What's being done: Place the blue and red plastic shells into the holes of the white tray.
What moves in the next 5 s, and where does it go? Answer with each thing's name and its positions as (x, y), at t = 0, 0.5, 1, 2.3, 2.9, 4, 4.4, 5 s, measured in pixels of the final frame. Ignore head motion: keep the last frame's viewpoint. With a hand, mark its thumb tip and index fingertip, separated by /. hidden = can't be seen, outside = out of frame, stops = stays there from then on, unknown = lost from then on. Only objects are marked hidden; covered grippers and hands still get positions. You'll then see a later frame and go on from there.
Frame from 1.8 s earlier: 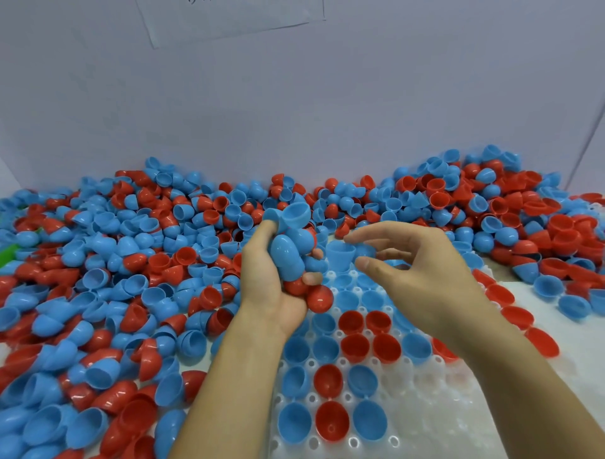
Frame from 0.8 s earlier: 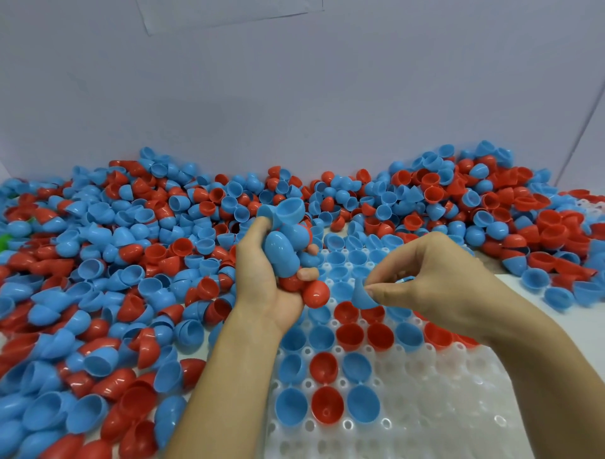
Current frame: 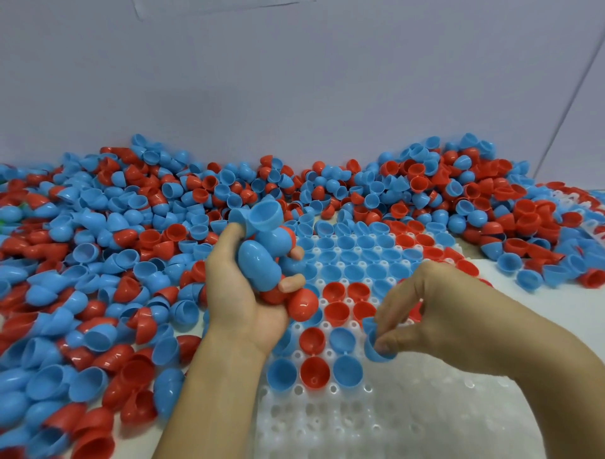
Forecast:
handful of blue and red shells: (270, 261) (271, 260) (269, 258) (288, 245) (296, 248) (289, 255) stops
blue plastic shell: (376, 343) (376, 363) (376, 363) (375, 356) stops
blue plastic shell: (258, 217) (260, 213) (257, 213) (300, 213) (309, 211) (361, 238) (409, 355) (403, 359)
blue plastic shell: (258, 265) (260, 262) (259, 261) (306, 254) (305, 262) (283, 251) stops
left hand: (250, 216)/(280, 229) (251, 212)/(282, 226) (250, 213)/(281, 227) (299, 214)/(288, 233) (310, 215)/(301, 228) (295, 209)/(289, 218) (296, 208)/(292, 222) (293, 210)/(293, 224)
right hand: (360, 346)/(362, 345) (370, 370)/(371, 366) (355, 354)/(355, 346) (309, 213)/(304, 226) (315, 207)/(311, 214) (366, 238)/(356, 238) (399, 348)/(399, 350) (392, 310)/(373, 294)

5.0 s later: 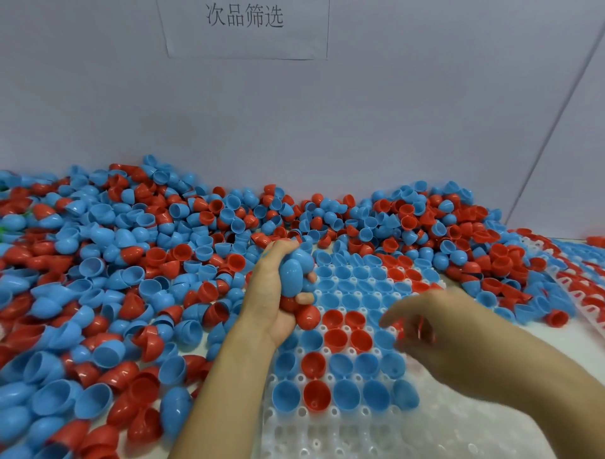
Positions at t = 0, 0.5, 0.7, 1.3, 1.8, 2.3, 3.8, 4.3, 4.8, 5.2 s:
blue plastic shell: (291, 277) (302, 273) (307, 266) (323, 237) (349, 252) (335, 269) (431, 379) (426, 382) hidden hidden
blue plastic shell: hidden hidden hidden hidden (301, 256) (304, 256) (301, 252) (301, 252) (304, 253) (313, 250)
left hand: (302, 242)/(302, 254) (311, 244)/(314, 247) (305, 231)/(323, 249) (316, 241)/(329, 246) (299, 246)/(306, 254) (307, 246)/(311, 253) (299, 243)/(310, 250) (299, 242)/(309, 248) (308, 237)/(319, 245) (302, 230)/(325, 240)
right hand: (388, 339)/(371, 322) (291, 284)/(300, 261) (303, 269)/(311, 252) (337, 234)/(333, 242) (363, 258)/(344, 258) (342, 271)/(344, 266) (417, 376)/(415, 373) (413, 369)/(400, 355) (295, 281)/(295, 251) (318, 250)/(316, 242)

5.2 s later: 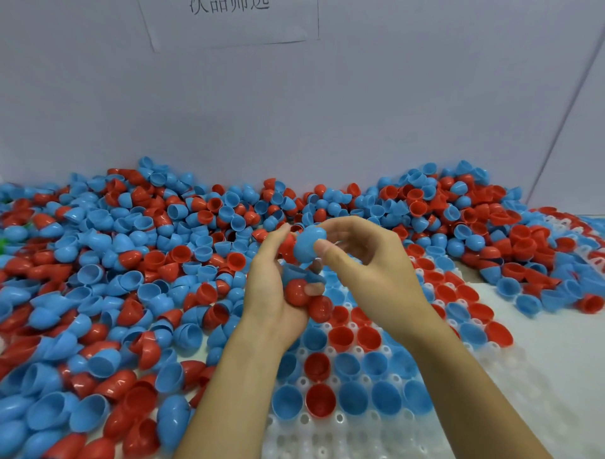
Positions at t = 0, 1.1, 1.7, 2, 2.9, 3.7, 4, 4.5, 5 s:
handful of blue and red shells: (300, 282) (305, 281) (307, 280) (305, 281) (301, 278) (305, 280) (308, 279) stops
blue plastic shell: (309, 243) (344, 242) (336, 253) (333, 252) (421, 285) (475, 381) (478, 380) hidden hidden
blue plastic shell: hidden (314, 265) (314, 266) (311, 266) (305, 263) (306, 265) (310, 260) (324, 246) (333, 245)
left hand: (298, 223)/(326, 232) (330, 240)/(318, 241) (331, 244)/(318, 244) (328, 241)/(314, 242) (317, 242)/(308, 242) (318, 242)/(311, 242) (319, 233)/(316, 242) (315, 219)/(337, 235) (321, 230)/(329, 238)
right hand: (315, 243)/(312, 234) (367, 244)/(345, 241) (336, 264)/(335, 259) (340, 260)/(340, 240) (426, 283)/(408, 275) (461, 382)/(443, 363) (378, 266)/(367, 244) (319, 245)/(317, 235) (336, 236)/(324, 230)

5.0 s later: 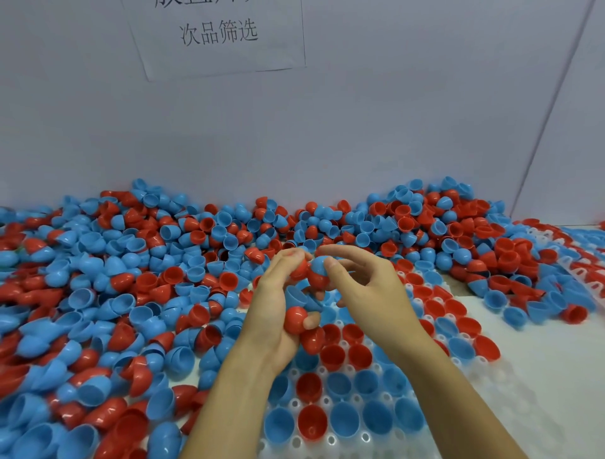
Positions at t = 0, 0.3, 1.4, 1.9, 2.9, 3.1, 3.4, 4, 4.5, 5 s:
handful of blue and red shells: (302, 303) (300, 308) (281, 306) (296, 304) (297, 314) (300, 316) (308, 330) (303, 322) (304, 311) (302, 308)
red plastic shell: hidden hidden (274, 277) (295, 265) (307, 252) (308, 255) (323, 268) (404, 252) (499, 380) (492, 397)
left hand: (310, 251)/(318, 259) (308, 257)/(312, 268) (276, 252)/(285, 260) (286, 237)/(310, 253) (316, 249)/(309, 244) (328, 260)/(317, 244) (347, 282)/(336, 255) (318, 256)/(325, 248) (308, 255)/(326, 245) (303, 257)/(318, 246)
right hand: (325, 256)/(313, 251) (313, 278)/(313, 263) (287, 275)/(278, 226) (300, 271)/(297, 254) (330, 248)/(322, 250) (318, 248)/(316, 260) (324, 255)/(319, 263) (391, 244)/(388, 253) (490, 379)/(471, 376) (486, 381)/(456, 359)

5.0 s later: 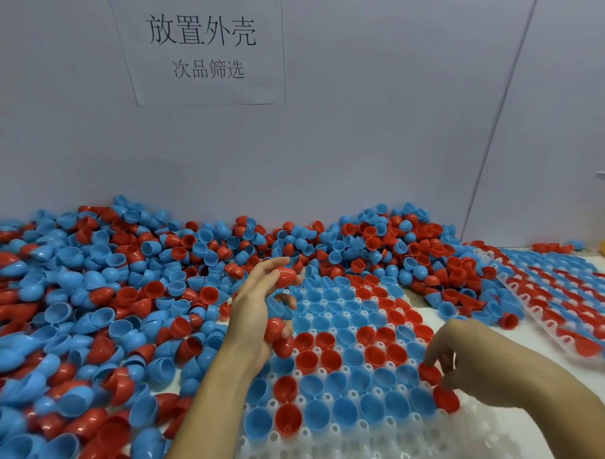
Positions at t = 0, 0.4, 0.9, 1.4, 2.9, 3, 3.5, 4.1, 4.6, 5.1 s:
red plastic shell: (285, 277) (295, 270) (320, 276) (322, 282) (460, 384) stops
red plastic shell: hidden hidden hidden hidden (274, 322) (274, 320) (293, 297) (303, 277) (296, 303) (264, 446)
left hand: (282, 270)/(295, 261) (302, 268)/(288, 265) (331, 297)/(306, 262) (324, 294)/(323, 283) (268, 291)/(280, 265) (268, 291)/(278, 265) (267, 290)/(273, 263) (297, 272)/(299, 268) (270, 276)/(275, 279) (250, 271)/(254, 274)
right hand: (435, 377)/(412, 360) (311, 286)/(302, 263) (316, 277)/(322, 260) (325, 285)/(319, 272) (387, 310)/(376, 301) (330, 300)/(327, 290) (293, 301)/(288, 296) (307, 278)/(311, 274) (292, 307)/(288, 306) (250, 456)/(244, 437)

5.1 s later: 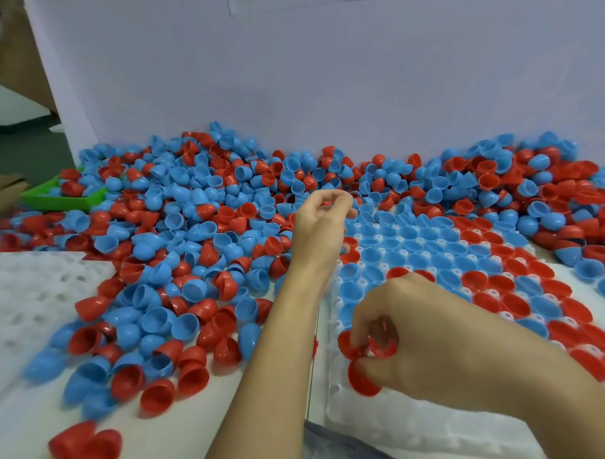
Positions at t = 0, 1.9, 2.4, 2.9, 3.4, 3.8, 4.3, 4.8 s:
red plastic shell: (358, 362) (353, 389) stops

